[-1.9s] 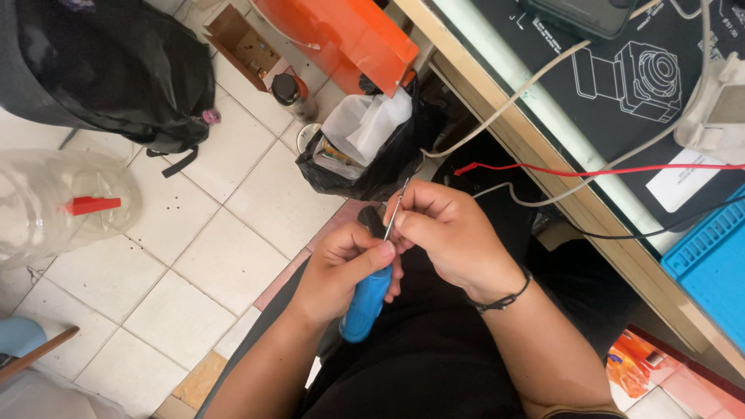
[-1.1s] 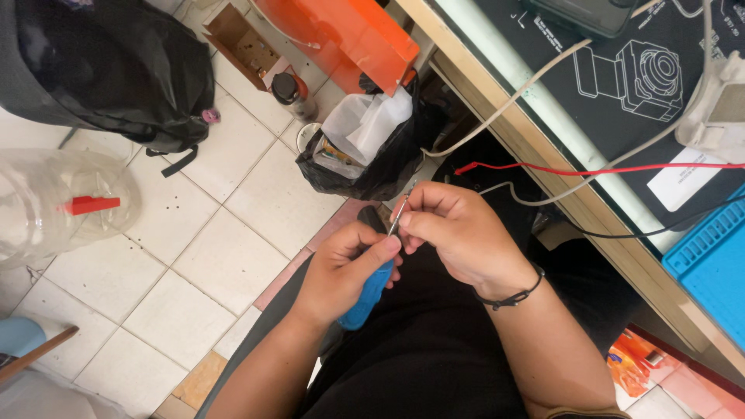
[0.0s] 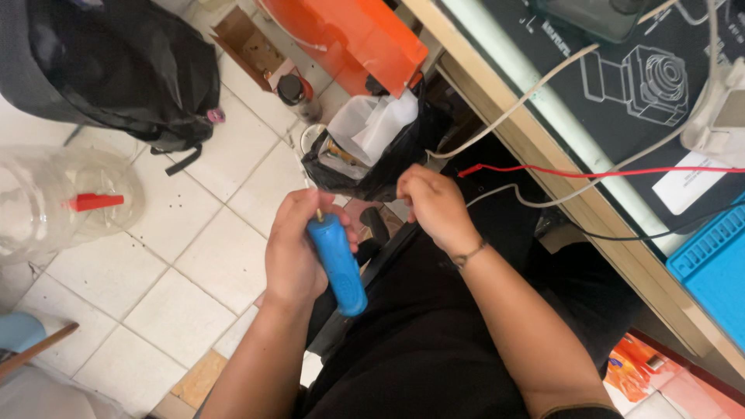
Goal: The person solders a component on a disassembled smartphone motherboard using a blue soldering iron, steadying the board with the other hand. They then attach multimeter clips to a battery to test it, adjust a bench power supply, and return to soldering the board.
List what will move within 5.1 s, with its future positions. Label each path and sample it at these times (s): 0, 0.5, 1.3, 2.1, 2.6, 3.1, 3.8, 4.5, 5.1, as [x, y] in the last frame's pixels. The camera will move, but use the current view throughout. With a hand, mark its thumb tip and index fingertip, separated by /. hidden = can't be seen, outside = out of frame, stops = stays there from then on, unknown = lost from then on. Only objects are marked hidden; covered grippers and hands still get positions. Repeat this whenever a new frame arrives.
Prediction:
blue-handled tool with thin metal tip: [333, 254] [355, 264] [365, 276] [366, 285] [368, 287] [370, 296] [371, 300] [370, 300] [365, 322]
left hand: [313, 194]/[331, 200] [358, 210]/[371, 211] [382, 230]/[393, 237] [376, 228]/[396, 244] [382, 232]/[401, 248] [373, 230]/[395, 257] [383, 236]/[401, 264] [384, 241]/[400, 269] [391, 272]/[395, 304]
right hand: [406, 185]/[398, 190] [377, 185]/[366, 182] [392, 207]/[386, 207] [391, 210]/[383, 212] [395, 212]/[394, 216] [394, 211]/[387, 213] [399, 222]/[399, 222] [404, 223]/[400, 224] [407, 251]/[401, 257]

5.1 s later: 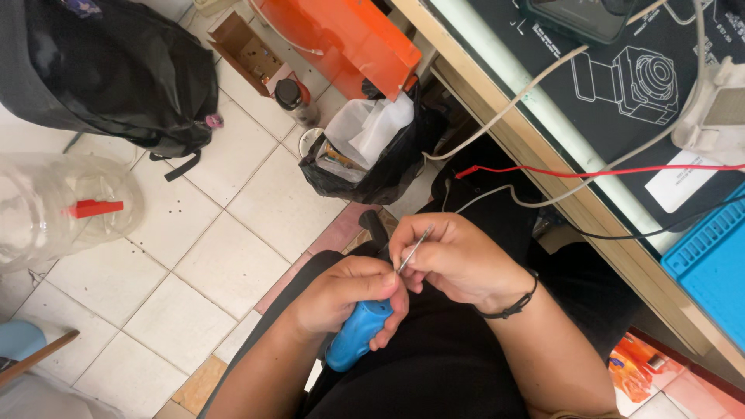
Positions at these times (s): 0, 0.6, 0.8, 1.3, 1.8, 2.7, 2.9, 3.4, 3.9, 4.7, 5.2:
blue-handled tool with thin metal tip: [364, 325] [362, 335] [361, 336] [361, 331] [352, 270] [357, 287] [358, 288] [361, 286] [370, 313] [369, 315] [367, 326]
left hand: [389, 273]/[394, 306] [396, 297]/[393, 331] [400, 304]/[395, 334] [395, 291]/[396, 317] [346, 210]/[370, 226] [362, 229]/[369, 238] [370, 234]/[369, 241] [379, 238]/[376, 245] [383, 250]/[395, 263] [391, 251]/[400, 272] [390, 257]/[399, 276]
right hand: [405, 253]/[400, 258] [417, 289]/[413, 286] [415, 296]/[413, 293] [417, 200]/[411, 207] [371, 161]/[368, 163] [389, 177]/[378, 174] [398, 189]/[387, 186] [402, 190]/[398, 189] [417, 203]/[415, 204] [431, 214]/[430, 213] [468, 186]/[465, 186]

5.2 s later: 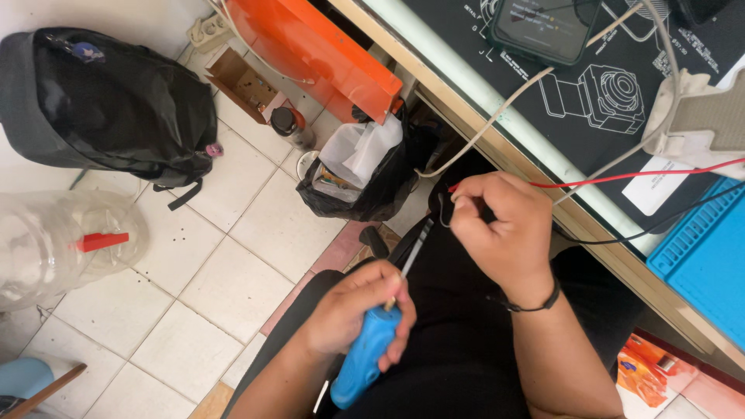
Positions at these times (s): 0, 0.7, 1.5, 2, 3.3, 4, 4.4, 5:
blue-handled tool with thin metal tip: [371, 342] [359, 312] [364, 316] [372, 325] [386, 371] [348, 308] [356, 303] [303, 308]
left hand: [390, 272]/[400, 290] [368, 248]/[376, 262] [401, 261]/[393, 272] [412, 271]/[403, 284] [435, 354]/[422, 358] [354, 248]/[358, 260] [364, 244]/[380, 259] [309, 268]/[317, 283]
right hand: [460, 199]/[458, 199] [370, 194]/[374, 183] [414, 230]/[410, 217] [435, 253]/[437, 237] [518, 337]/[526, 323] [371, 210]/[378, 206] [404, 199]/[393, 190] [348, 224]/[346, 219]

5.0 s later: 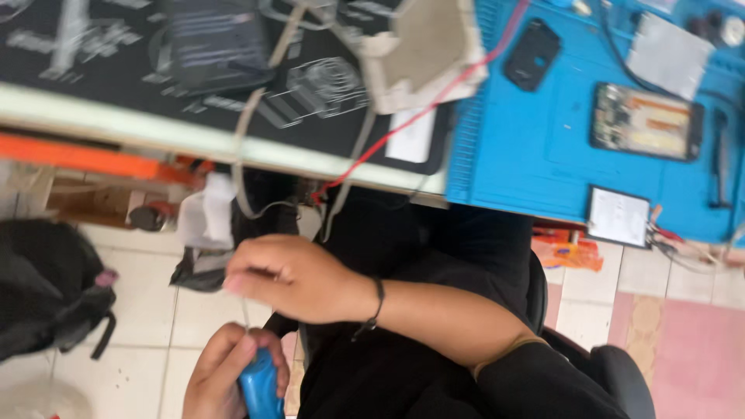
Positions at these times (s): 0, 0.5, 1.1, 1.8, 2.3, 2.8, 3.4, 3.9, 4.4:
blue-handled tool with thin metal tip: [258, 379] [342, 355] [475, 315] [637, 270] [654, 219] [647, 229] [654, 226] stops
left hand: [245, 340]/[261, 348] [189, 351]/[221, 351] [448, 308]/[457, 291] [551, 206]/[566, 137] [533, 182]/[586, 77] [542, 180]/[580, 88] [542, 180]/[580, 93] [545, 183]/[580, 101] [546, 182]/[580, 102]
right hand: [235, 288]/[234, 283] [303, 371]/[282, 341] [494, 351]/[455, 299] [620, 299]/[648, 260] [641, 240]/[672, 205] [633, 248]/[664, 211] [636, 246]/[670, 209] [636, 247]/[672, 212] [641, 244]/[676, 207]

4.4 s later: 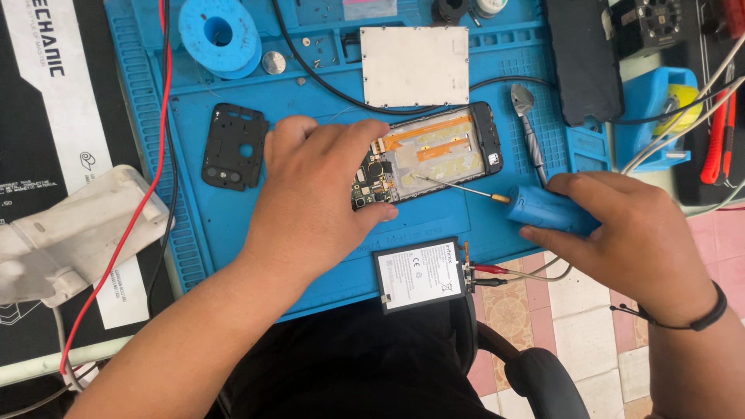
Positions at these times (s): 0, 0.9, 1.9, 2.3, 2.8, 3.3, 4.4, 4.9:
blue-handled tool with thin metal tip: [540, 209] [556, 197] [576, 186] [571, 188] [556, 192] [561, 202] [555, 214] [551, 216]
right hand: [530, 237]/[554, 186] [545, 223]/[575, 177] [567, 215]/[592, 163] [560, 213]/[586, 164] [545, 217]/[572, 169] [550, 228]/[578, 181] [541, 237]/[571, 192] [537, 240]/[567, 197]

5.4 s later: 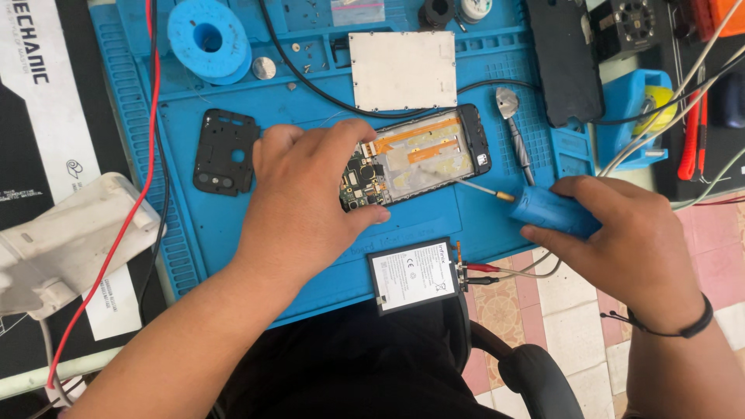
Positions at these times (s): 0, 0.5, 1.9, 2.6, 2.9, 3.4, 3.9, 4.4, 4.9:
blue-handled tool with thin metal tip: [542, 209] [536, 213] [567, 224] [560, 226] [561, 226] [555, 225] [555, 226] [562, 226] [567, 227]
right hand: [528, 233]/[556, 191] [526, 237]/[549, 192] [552, 248]/[587, 210] [546, 248]/[582, 214] [543, 248]/[580, 214] [538, 246]/[576, 213] [539, 248]/[576, 215] [543, 247]/[581, 213] [548, 248]/[585, 219]

